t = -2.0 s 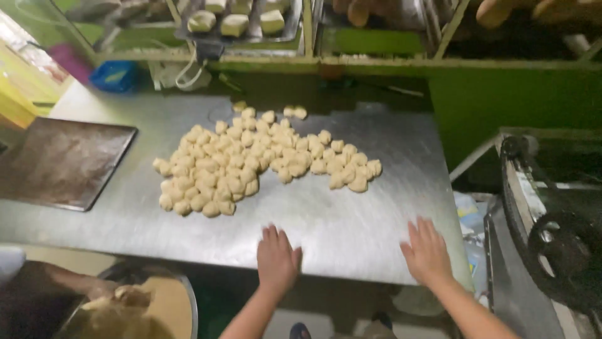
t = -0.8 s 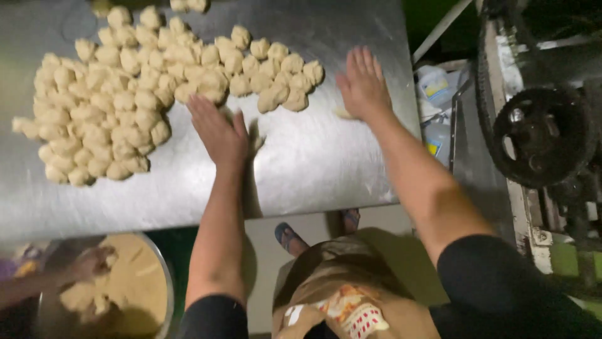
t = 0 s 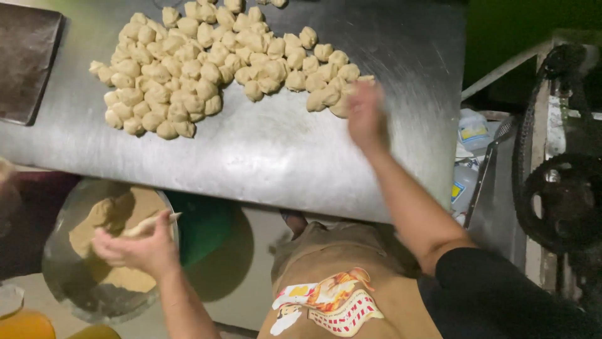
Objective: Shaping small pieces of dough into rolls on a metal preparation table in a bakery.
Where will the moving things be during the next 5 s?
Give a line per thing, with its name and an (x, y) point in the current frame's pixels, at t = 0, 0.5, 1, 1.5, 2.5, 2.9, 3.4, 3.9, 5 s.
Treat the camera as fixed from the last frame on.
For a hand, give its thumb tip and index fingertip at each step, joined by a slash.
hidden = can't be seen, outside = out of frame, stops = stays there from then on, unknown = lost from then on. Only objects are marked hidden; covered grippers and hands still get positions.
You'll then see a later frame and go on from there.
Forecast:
small dough piece: (141, 229) (154, 223) stops
small dough piece: (317, 101) (322, 89) hidden hidden hidden (274, 171) (313, 149) (308, 180) (128, 217)
small dough piece: (365, 85) (450, 63) (417, 115) (395, 149) (398, 144) (425, 180) (373, 148) hidden (122, 222)
small dough piece: hidden hidden hidden hidden hidden hidden hidden (322, 99) (280, 139)
small dough piece: hidden hidden hidden hidden hidden hidden hidden (355, 89) (392, 140)
left hand: (169, 207)/(100, 227) (321, 89)/(337, 88) (299, 151)/(278, 157) (301, 119)/(285, 126) (296, 131)/(280, 114) (287, 174)/(275, 168) (316, 129)/(289, 99) (312, 185)/(301, 170) (291, 149)/(278, 143)
right hand: (352, 99)/(355, 94) (473, 58)/(500, 35) (378, 141)/(382, 115) (354, 106)/(379, 112) (393, 118)/(401, 101) (418, 173)/(422, 165) (375, 111)/(396, 94) (333, 180)/(329, 162) (383, 121)/(390, 113)

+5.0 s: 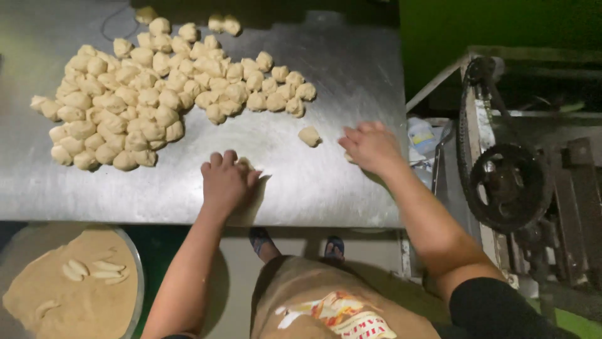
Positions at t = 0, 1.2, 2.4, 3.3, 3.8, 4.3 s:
small dough piece: (244, 165) hidden (294, 165) (93, 270) (91, 274) (91, 274)
small dough piece: (351, 156) hidden (341, 147) hidden hidden hidden
small dough piece: (309, 137) (309, 137) (309, 137) (302, 137) (336, 154) hidden
left hand: (256, 174)/(242, 169) (268, 173)/(248, 156) (294, 141)/(264, 120) (139, 220)/(93, 218) (213, 168)/(208, 157) (247, 154)/(228, 159)
right hand: (340, 140)/(346, 132) (340, 156)/(350, 135) (338, 120)/(350, 103) (305, 145)/(302, 126) (330, 158)/(339, 153) (306, 165)/(310, 133)

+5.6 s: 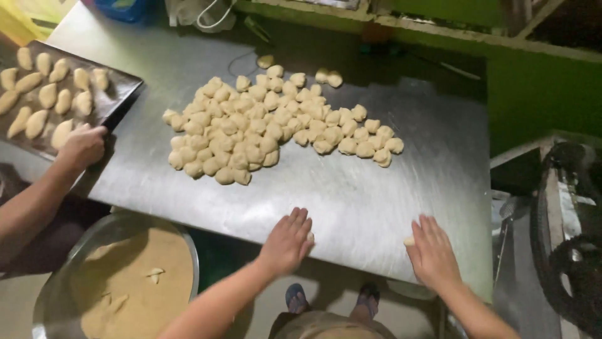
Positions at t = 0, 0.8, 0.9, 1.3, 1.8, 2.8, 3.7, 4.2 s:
small dough piece: (410, 242) (435, 232) (417, 230) (415, 215) (234, 255) (137, 305) stops
small dough piece: (309, 237) (336, 230) (342, 232) (344, 219) (216, 253) (135, 295) stops
left hand: (313, 241)/(310, 219) (353, 235)/(353, 212) (381, 232)/(368, 206) (401, 231)/(382, 197) (275, 264)/(256, 251) (339, 207)/(321, 209) (354, 181)/(332, 185) (328, 175)/(312, 164)
right hand: (408, 246)/(414, 221) (454, 236)/(466, 220) (435, 224)/(443, 206) (429, 219)/(443, 192) (357, 214)/(362, 179) (400, 180)/(410, 168) (369, 173)/(390, 169) (398, 169)/(412, 154)

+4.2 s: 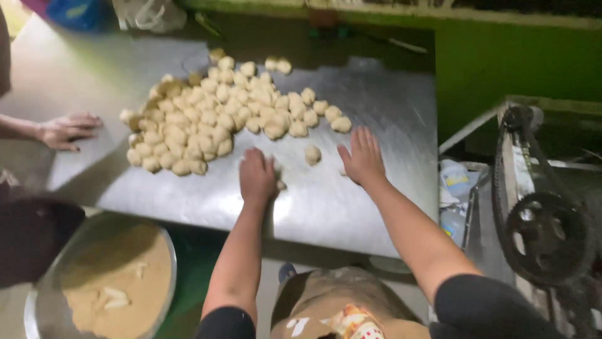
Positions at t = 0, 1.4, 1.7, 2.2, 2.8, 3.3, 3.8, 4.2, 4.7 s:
small dough piece: (280, 186) (311, 214) (322, 216) hidden hidden (111, 279) (111, 279) hidden hidden
small dough piece: (343, 172) (367, 206) (339, 225) (350, 238) hidden hidden hidden hidden hidden
small dough piece: (312, 154) (312, 154) (312, 154) (312, 154) (312, 154) (312, 154) (258, 178) hidden hidden
left hand: (272, 159)/(258, 150) (324, 210)/(322, 207) (302, 206)/(323, 212) unknown
right hand: (338, 147)/(354, 131) (396, 193)/(368, 191) (377, 221)/(340, 212) (344, 237)/(345, 232) outside (381, 221)/(382, 222) (353, 141)/(353, 141) (315, 155)/(324, 134) (325, 147)/(340, 137)

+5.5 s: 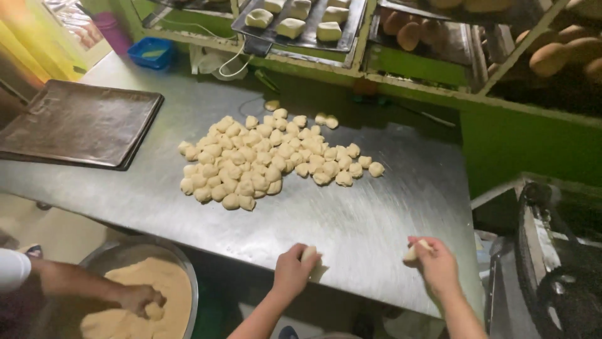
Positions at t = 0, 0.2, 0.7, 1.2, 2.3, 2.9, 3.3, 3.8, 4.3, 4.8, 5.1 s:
small dough piece: (309, 254) (321, 252) (284, 262) (252, 271) (150, 324) hidden hidden hidden hidden hidden hidden
small dough piece: (417, 250) (399, 247) (371, 230) (254, 274) (157, 327) hidden hidden hidden hidden hidden hidden
small dough piece: hidden hidden hidden hidden hidden hidden hidden hidden (283, 260) (306, 255) (318, 253)
small dough piece: hidden hidden hidden hidden hidden (373, 239) (381, 243) (392, 247) (404, 252) (385, 251) (376, 251)
left hand: (315, 256)/(310, 258) (316, 253)/(310, 236) (324, 225)/(298, 215) (267, 267)/(245, 261) (295, 224)/(282, 226) (302, 205)/(289, 217) (299, 219)/(282, 231) (299, 240)/(300, 227) (291, 264)/(287, 259) (331, 203)/(315, 182) (336, 256)/(327, 232)
right hand: (416, 248)/(414, 244) (409, 249)/(408, 233) (366, 225)/(372, 198) (289, 245)/(272, 234) (352, 224)/(359, 202) (341, 208)/(362, 221) (351, 209)/(364, 225) (369, 230)/(379, 215) (396, 258)/(397, 248) (384, 207)/(396, 187) (378, 251)/(380, 229)

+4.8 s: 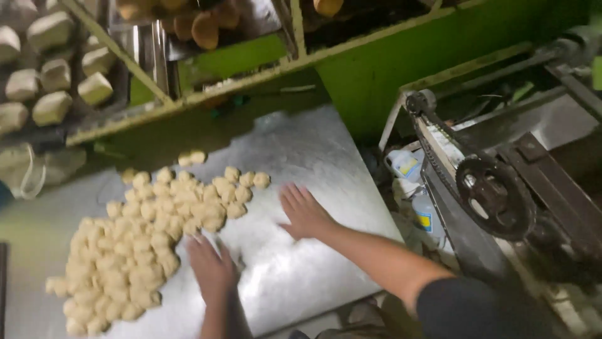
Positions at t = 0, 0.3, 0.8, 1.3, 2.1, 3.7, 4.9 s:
small dough piece: (238, 308) (249, 296) outside outside hidden hidden hidden
small dough piece: (307, 254) (303, 255) outside outside hidden hidden hidden
small dough piece: hidden hidden hidden (115, 319) (199, 314) (237, 326) outside
small dough piece: hidden hidden hidden (201, 272) (265, 261) hidden outside
left hand: (226, 248)/(199, 237) (259, 295)/(238, 279) outside (136, 317)/(135, 317) (196, 268)/(190, 279) (226, 330)/(213, 316) outside
right hand: (274, 221)/(280, 191) (298, 261)/(291, 237) outside (201, 271)/(200, 261) (213, 251)/(238, 239) unknown

